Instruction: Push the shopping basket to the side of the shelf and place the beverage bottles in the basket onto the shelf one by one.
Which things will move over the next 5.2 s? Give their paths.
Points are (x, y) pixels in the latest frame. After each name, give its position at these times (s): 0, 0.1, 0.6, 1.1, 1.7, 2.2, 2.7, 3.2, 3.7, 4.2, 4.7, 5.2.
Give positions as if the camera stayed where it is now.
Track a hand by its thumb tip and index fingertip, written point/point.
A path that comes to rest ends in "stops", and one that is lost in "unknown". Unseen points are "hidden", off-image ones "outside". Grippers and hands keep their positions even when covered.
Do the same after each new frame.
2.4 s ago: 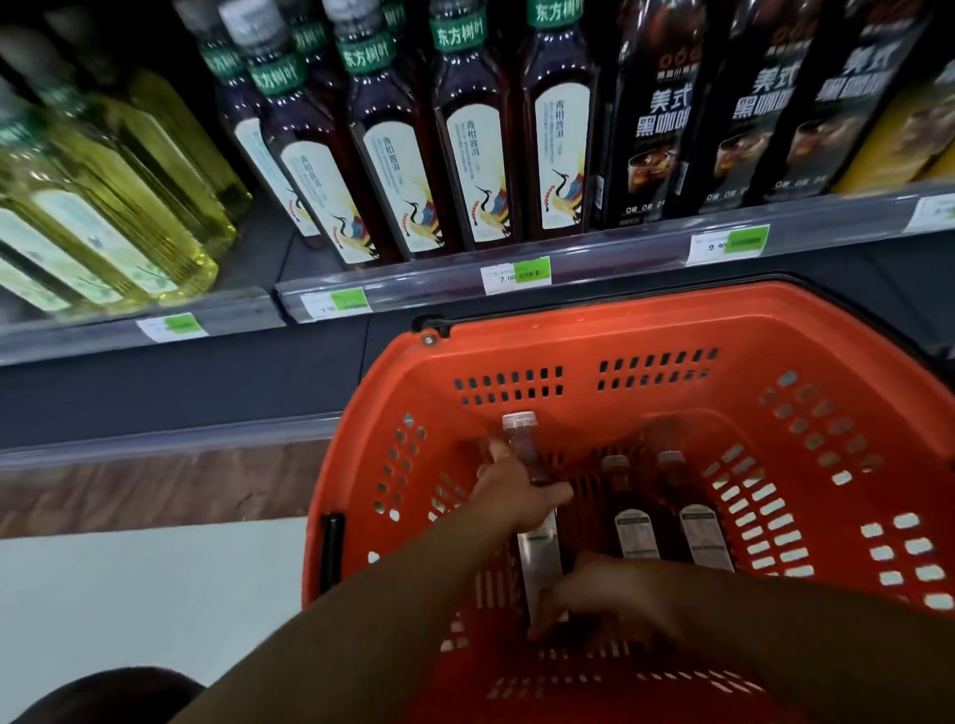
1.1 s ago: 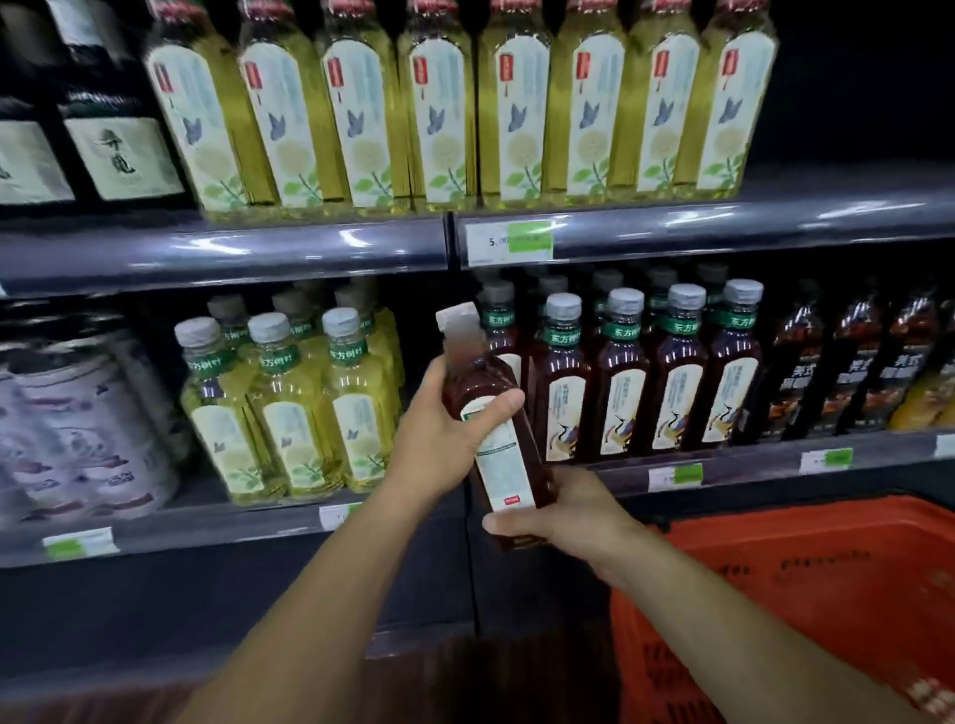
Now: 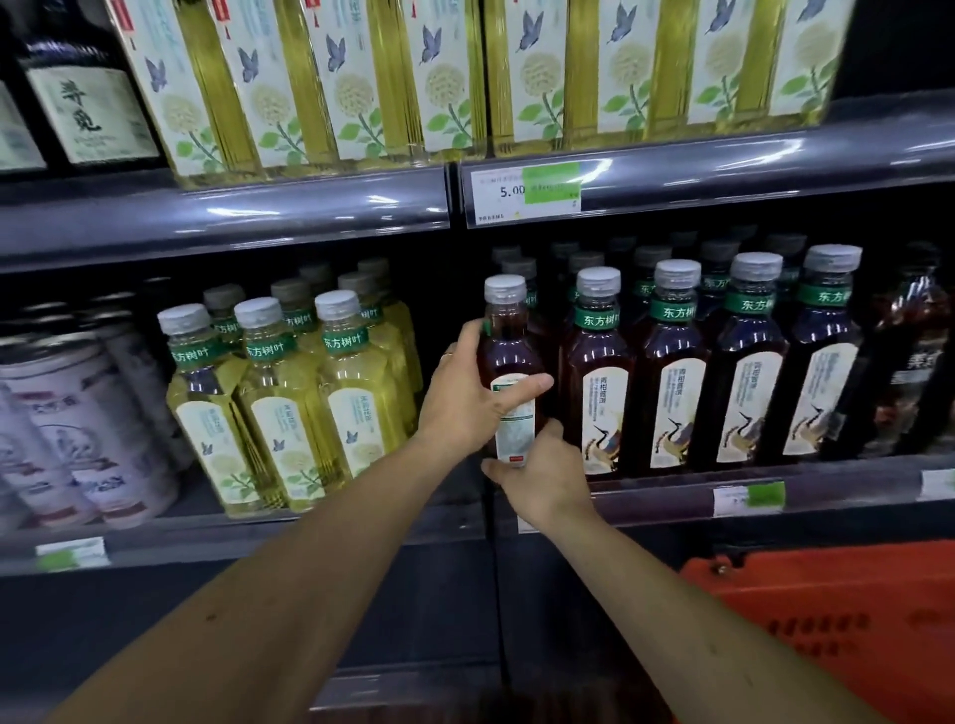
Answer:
dark tea bottle with white cap: (512, 385) (508, 384) (482, 380) (481, 383) (473, 387) (485, 382) (482, 374) (496, 373) (504, 378) (520, 370) (521, 379) (527, 389)
left hand: (551, 379)/(504, 331) (547, 380)/(503, 333) (515, 398)/(446, 351) (529, 405)/(454, 362) (532, 410)/(455, 383) (501, 406)/(466, 359) (503, 405)/(438, 356) (464, 337)/(499, 375) (460, 356)/(508, 381) (527, 408)/(486, 359) (551, 454)/(508, 411) (549, 484)/(505, 423)
right hand: (488, 460)/(529, 439) (481, 455)/(526, 436) (471, 451)/(523, 409) (461, 465)/(518, 403) (471, 491)/(508, 397) (484, 459)/(517, 394) (481, 476)/(518, 383) (481, 468)/(528, 386) (505, 490)/(528, 398) (521, 487)/(536, 391) (502, 281)/(526, 273) (499, 287)/(503, 290)

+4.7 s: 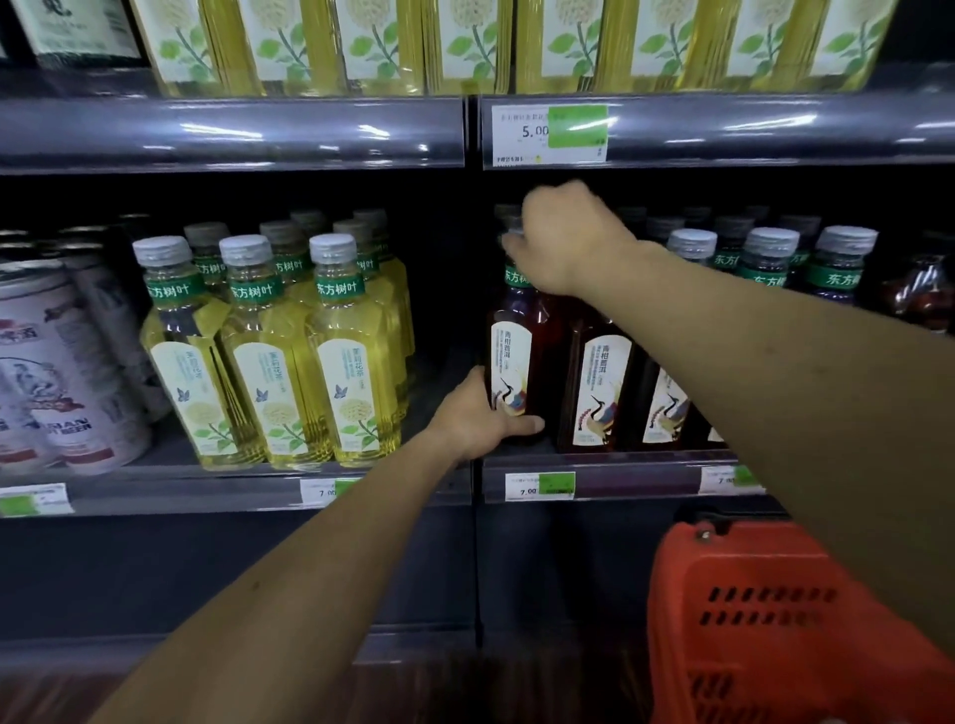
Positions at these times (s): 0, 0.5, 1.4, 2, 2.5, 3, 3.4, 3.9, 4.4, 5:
dark tea bottle with white cap: (521, 343) (527, 353) (529, 361) stops
left hand: (544, 423)/(502, 379) (541, 452)/(498, 390) (525, 342)/(494, 307) (476, 291)/(533, 325) (460, 309)/(491, 332) (490, 257)/(513, 285) (497, 292)/(511, 310) (484, 269)/(542, 301) (546, 238)/(538, 239) (528, 243)/(528, 232)
right hand: (510, 237)/(535, 232) (507, 242)/(510, 247) (525, 245)/(514, 235) (520, 244)/(511, 235) (534, 209)/(518, 224) (560, 205)/(557, 241) (562, 215)/(558, 242) (570, 237)/(548, 216) (657, 192)/(664, 234) (575, 240)/(589, 223)

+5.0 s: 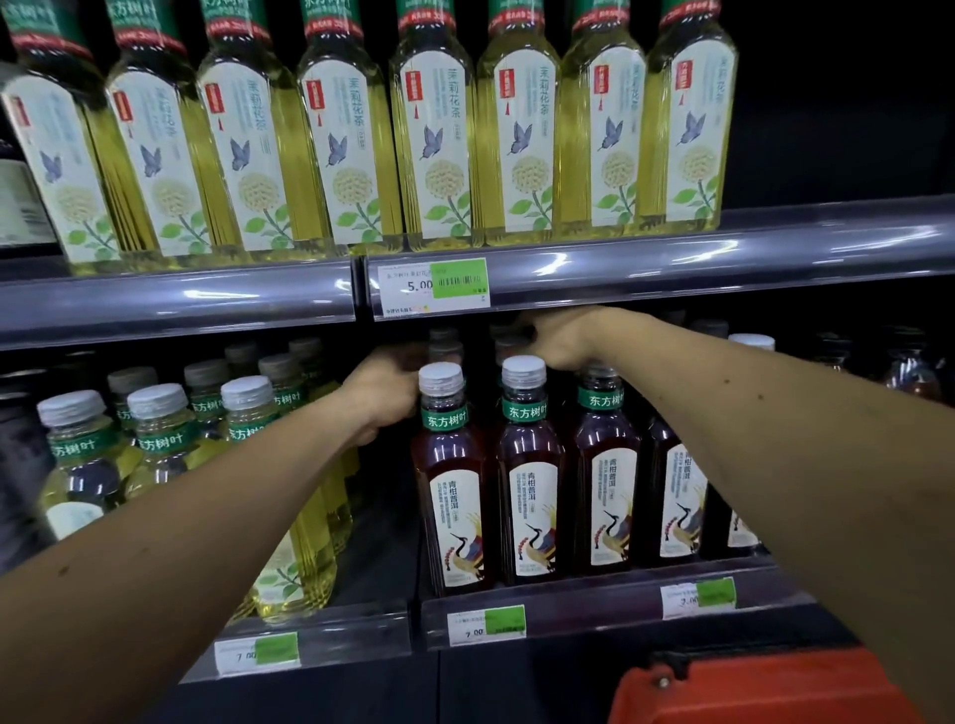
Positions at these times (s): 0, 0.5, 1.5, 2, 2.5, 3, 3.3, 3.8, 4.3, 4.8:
left hand: (452, 364)/(455, 352) (443, 362)/(448, 371) (521, 341)/(518, 330) (483, 346)/(510, 320) (498, 351)/(514, 324) (477, 353)/(517, 322) (476, 357)/(521, 323) (479, 383)/(513, 338) (716, 370)/(686, 334) (560, 518)/(449, 445)
right hand: (496, 359)/(515, 337) (503, 324)/(522, 343) (567, 352)/(571, 327) (600, 297)/(592, 283) (596, 315)/(586, 298) (592, 318)/(577, 299) (590, 315)/(579, 295) (692, 399)/(684, 329) (763, 450)/(764, 380) (737, 380)/(769, 342)

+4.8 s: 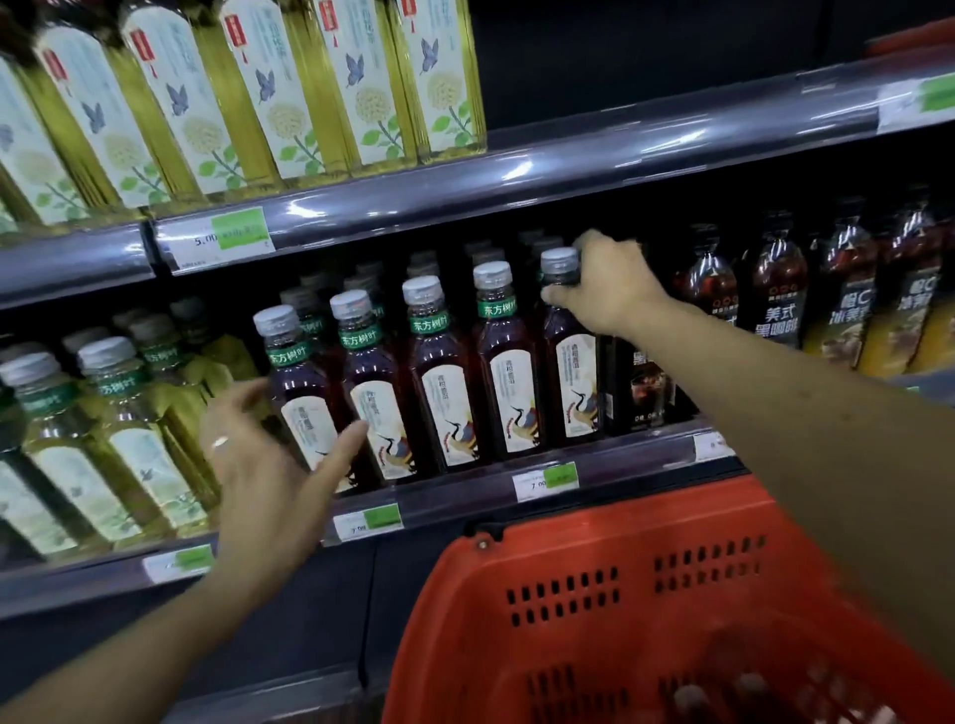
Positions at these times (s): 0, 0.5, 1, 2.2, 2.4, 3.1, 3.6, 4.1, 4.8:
dark tea bottle with white cap: (698, 714) (698, 714) (698, 714) outside outside outside (540, 613) (188, 451) (215, 416)
left hand: (357, 424)/(264, 377) (364, 450)/(321, 463) (389, 464)/(377, 401) outside outside (664, 714)/(612, 710) (585, 557)/(523, 485) (196, 396)/(178, 377) (238, 372)/(208, 350)
right hand: (547, 292)/(582, 254) (543, 305)/(577, 276) (525, 397)/(522, 332) outside outside outside outside (230, 583)/(241, 549) (215, 520)/(235, 502)

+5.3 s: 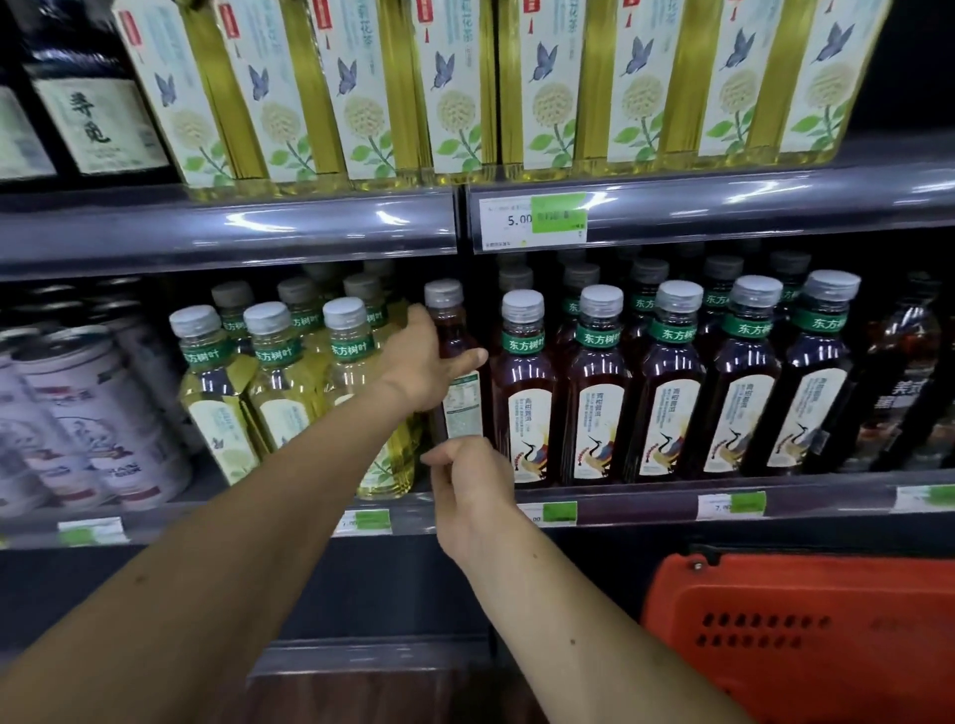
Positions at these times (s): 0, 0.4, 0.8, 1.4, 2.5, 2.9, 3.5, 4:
dark tea bottle with white cap: (455, 381) (456, 382) (451, 378) (451, 377) (458, 366) (468, 349) stops
left hand: (483, 351)/(428, 325) (455, 338)/(437, 293) (465, 322)/(429, 302) (471, 348)/(433, 313) (469, 404)/(420, 327) (476, 388)/(434, 336) (460, 401)/(456, 366) (478, 404)/(456, 381)
right hand: (424, 469)/(425, 453) (436, 462)/(456, 406) (406, 464)/(463, 380) (401, 473)/(471, 404) (425, 462)/(460, 413) (437, 461)/(475, 404) (432, 461)/(486, 397) (441, 474)/(484, 400)

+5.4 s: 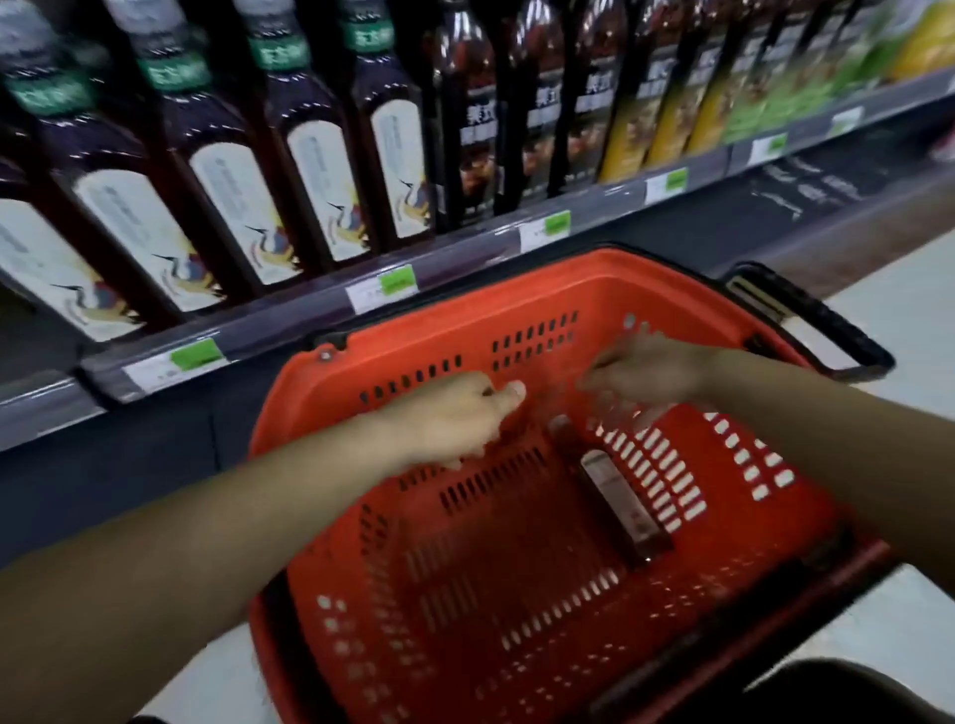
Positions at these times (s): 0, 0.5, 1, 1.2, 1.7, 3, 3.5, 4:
dark tea bottle with white cap: (610, 493) (610, 493) (615, 498) (612, 505) (607, 480) outside outside outside

